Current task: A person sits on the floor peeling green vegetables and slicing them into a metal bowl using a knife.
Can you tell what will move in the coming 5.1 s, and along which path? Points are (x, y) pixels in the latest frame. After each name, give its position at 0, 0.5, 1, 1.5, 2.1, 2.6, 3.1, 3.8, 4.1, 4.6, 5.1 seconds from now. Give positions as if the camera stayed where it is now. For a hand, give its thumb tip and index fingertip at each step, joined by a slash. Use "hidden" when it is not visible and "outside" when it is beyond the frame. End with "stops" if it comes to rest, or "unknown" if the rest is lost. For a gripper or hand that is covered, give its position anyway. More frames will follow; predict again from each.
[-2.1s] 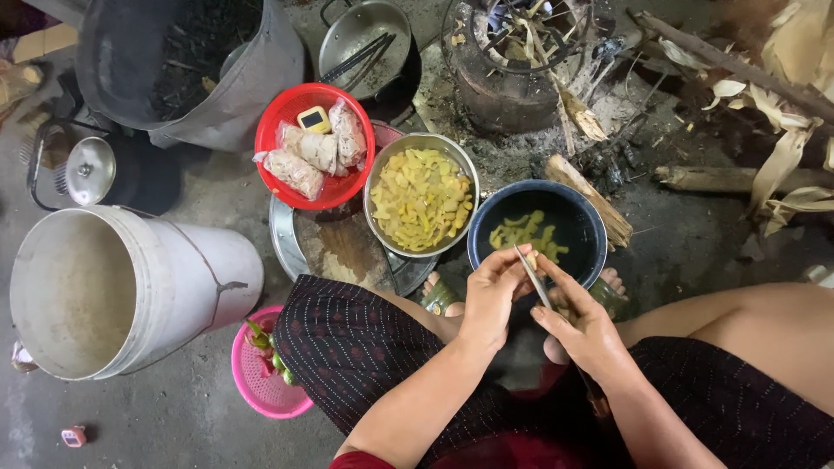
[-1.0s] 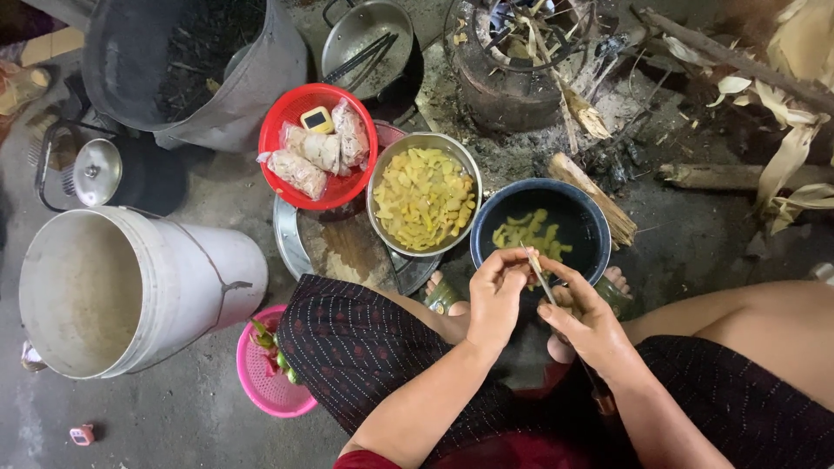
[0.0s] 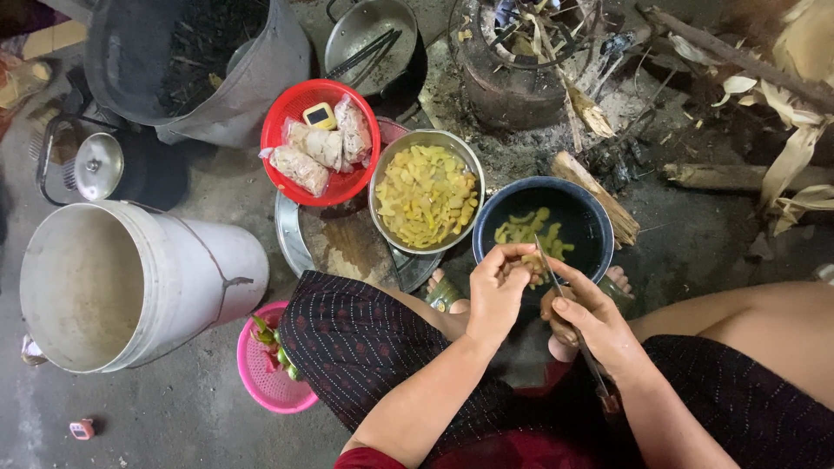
large kitchen knife with dark handle: (579, 336) (582, 336) (596, 323) (579, 306) (577, 310) (583, 316) (638, 322) (614, 322) (587, 332) (606, 322) (589, 330)
knobby yellow ginger piece with curved stub: hidden hidden hidden hidden hidden hidden (492, 216) (541, 243) (555, 244) stops
left hand: (528, 268)/(533, 248) (532, 258)/(533, 243) (414, 183)/(420, 186) (401, 199)/(398, 198) (429, 202)/(424, 200) (428, 208)/(416, 206) (486, 220)/(481, 221) (530, 255)/(523, 251) (542, 266)/(543, 243) (542, 265)/(545, 243) (532, 259)/(541, 236)
right hand: (558, 302)/(547, 259) (565, 304)/(558, 256) (579, 309)/(570, 261) (569, 307)/(561, 273) (564, 310)/(558, 280) (567, 309)/(560, 279) (630, 299)/(605, 264) (606, 292)/(593, 252) (571, 282)/(575, 246) (591, 271)/(579, 242) (572, 277)/(562, 249)

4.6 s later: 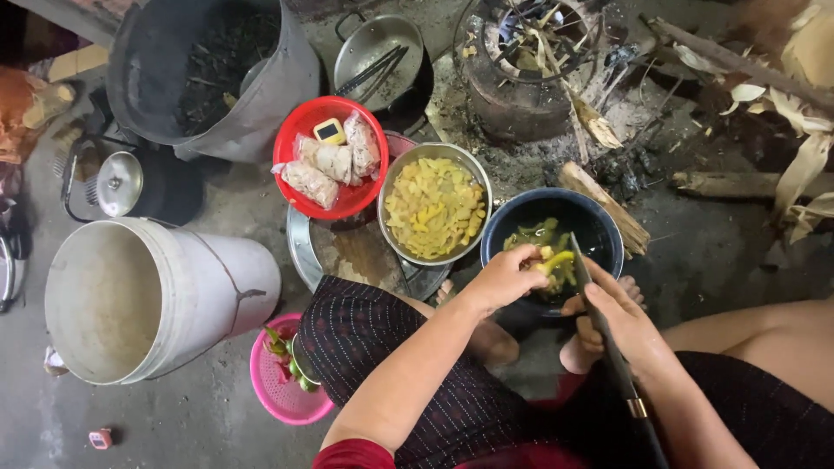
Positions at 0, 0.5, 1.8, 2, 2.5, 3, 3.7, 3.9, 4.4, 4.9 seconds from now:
large kitchen knife with dark handle: (607, 339) (591, 346) (597, 343) (593, 342) (599, 339) (593, 346) (590, 345) (597, 341) (604, 339) (597, 340)
left hand: (542, 281)/(546, 259) (532, 275)/(541, 252) (541, 274)/(540, 248) (545, 280)/(543, 251) (544, 284)/(546, 254) (541, 275)/(538, 253) (538, 258)/(538, 247) (534, 252)/(536, 246) stops
right hand: (592, 287)/(579, 258) (572, 293)/(563, 265) (580, 289)/(568, 264) (577, 291)/(567, 265) (586, 285)/(573, 261) (577, 294)/(568, 266) (576, 293)/(566, 269) (584, 291)/(576, 265) (593, 285)/(578, 260) (590, 286)/(573, 263)

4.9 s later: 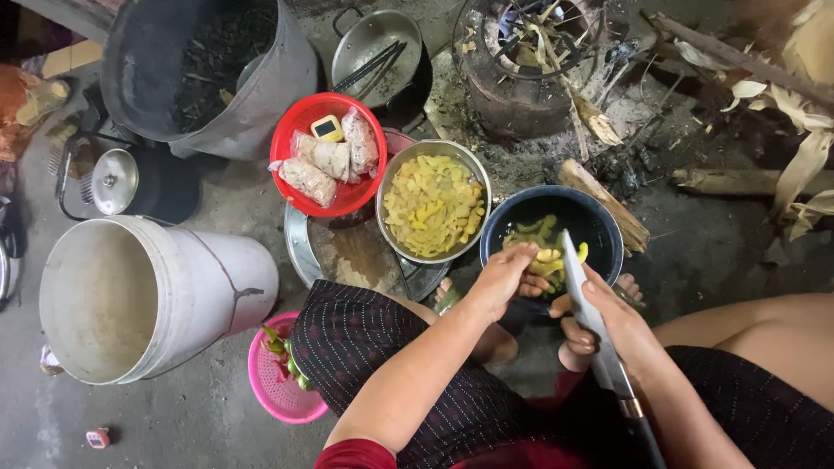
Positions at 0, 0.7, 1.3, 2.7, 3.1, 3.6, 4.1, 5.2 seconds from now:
left hand: (535, 245)/(539, 253) (555, 279)/(550, 258) (552, 276)/(544, 263) (547, 277)/(550, 253) (543, 273)/(549, 251) (537, 269)/(547, 249) (547, 275)/(544, 267) (548, 256)/(538, 248)
right hand: (591, 283)/(574, 260) (588, 283)/(574, 258) (588, 280)/(577, 259) (607, 276)/(585, 254) (593, 281)/(574, 268) (591, 280)/(570, 273) (569, 292)/(576, 252) (588, 276)/(569, 251)

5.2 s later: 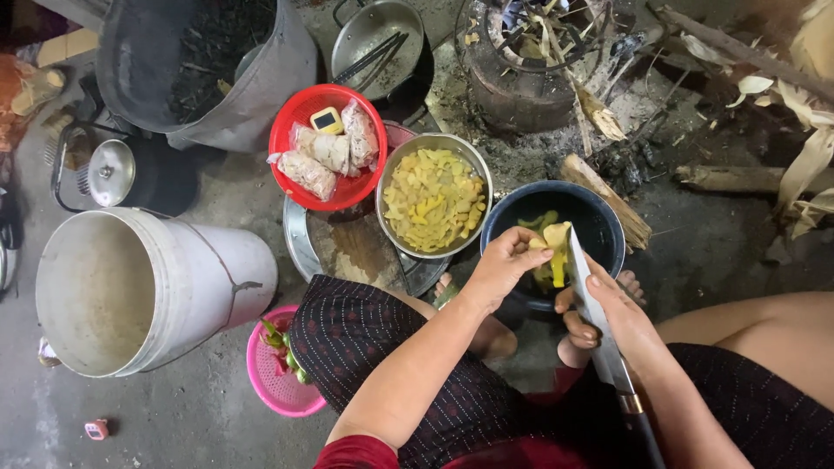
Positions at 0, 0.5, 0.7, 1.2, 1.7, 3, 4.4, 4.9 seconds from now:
knobby yellow ginger piece with curved stub: (554, 245) (547, 244) (548, 254) (547, 257) (546, 257) (559, 259) (549, 261) (550, 251)
left hand: (553, 253)/(543, 244) (546, 254)/(535, 239) (544, 257)/(541, 241) (542, 263)/(544, 246) (546, 270)/(547, 249) (543, 271)/(549, 249) (543, 278)/(545, 258) (564, 278)/(548, 259)
right hand: (595, 274)/(575, 248) (600, 275)/(574, 250) (590, 280)/(572, 250) (588, 280)/(574, 254) (588, 278)/(567, 256) (614, 276)/(579, 265) (603, 281)/(576, 261) (591, 282)/(578, 252)

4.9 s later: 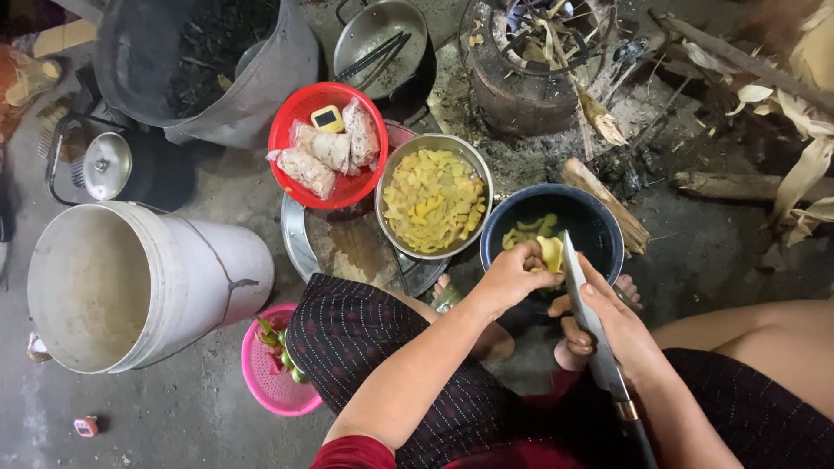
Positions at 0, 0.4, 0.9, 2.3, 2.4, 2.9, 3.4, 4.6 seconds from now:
left hand: (564, 281)/(548, 262) (564, 284)/(543, 266) (564, 283)/(546, 261) (547, 268)/(541, 257) (549, 268)/(541, 257) (550, 274)/(542, 248) (548, 277)/(537, 243) (540, 270)/(548, 247)
right hand: (592, 285)/(579, 255) (596, 284)/(580, 256) (590, 287)/(576, 255) (589, 290)/(576, 255) (591, 287)/(576, 254) (601, 286)/(582, 255) (597, 285)/(573, 262) (578, 298)/(567, 258)

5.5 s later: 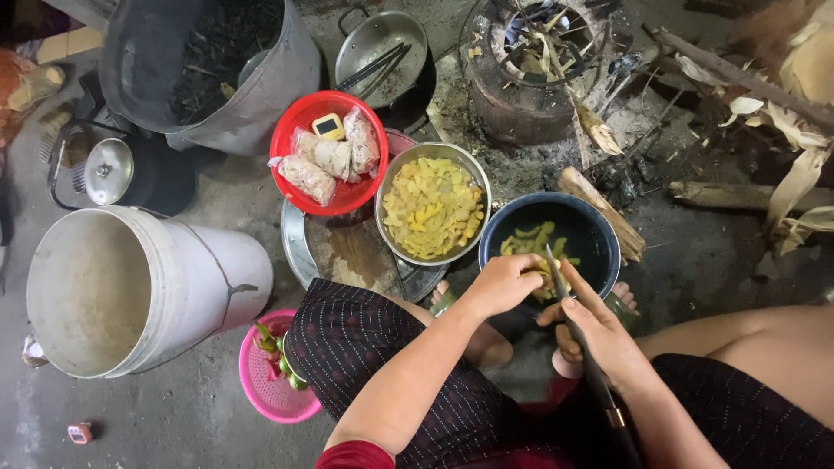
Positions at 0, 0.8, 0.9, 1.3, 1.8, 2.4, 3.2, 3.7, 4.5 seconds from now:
large kitchen knife with dark handle: (586, 348) (595, 340) (593, 341) (593, 340) (588, 339) (604, 335) (592, 343) (596, 345) (579, 303)
left hand: (536, 279)/(544, 271) (542, 279)/(549, 262) (545, 279)/(550, 263) (549, 278)/(551, 260) (548, 276)/(549, 264) (551, 282)/(551, 264) (540, 270)/(546, 268) (535, 270)/(546, 270) (528, 248)/(516, 243)
right hand: (570, 300)/(564, 261) (588, 292)/(593, 258) (587, 291)/(592, 258) (583, 290)/(578, 257) (579, 290)/(576, 260) (599, 282)/(567, 288) (582, 294)/(565, 266) (587, 295)/(568, 261) (563, 248)/(554, 273)

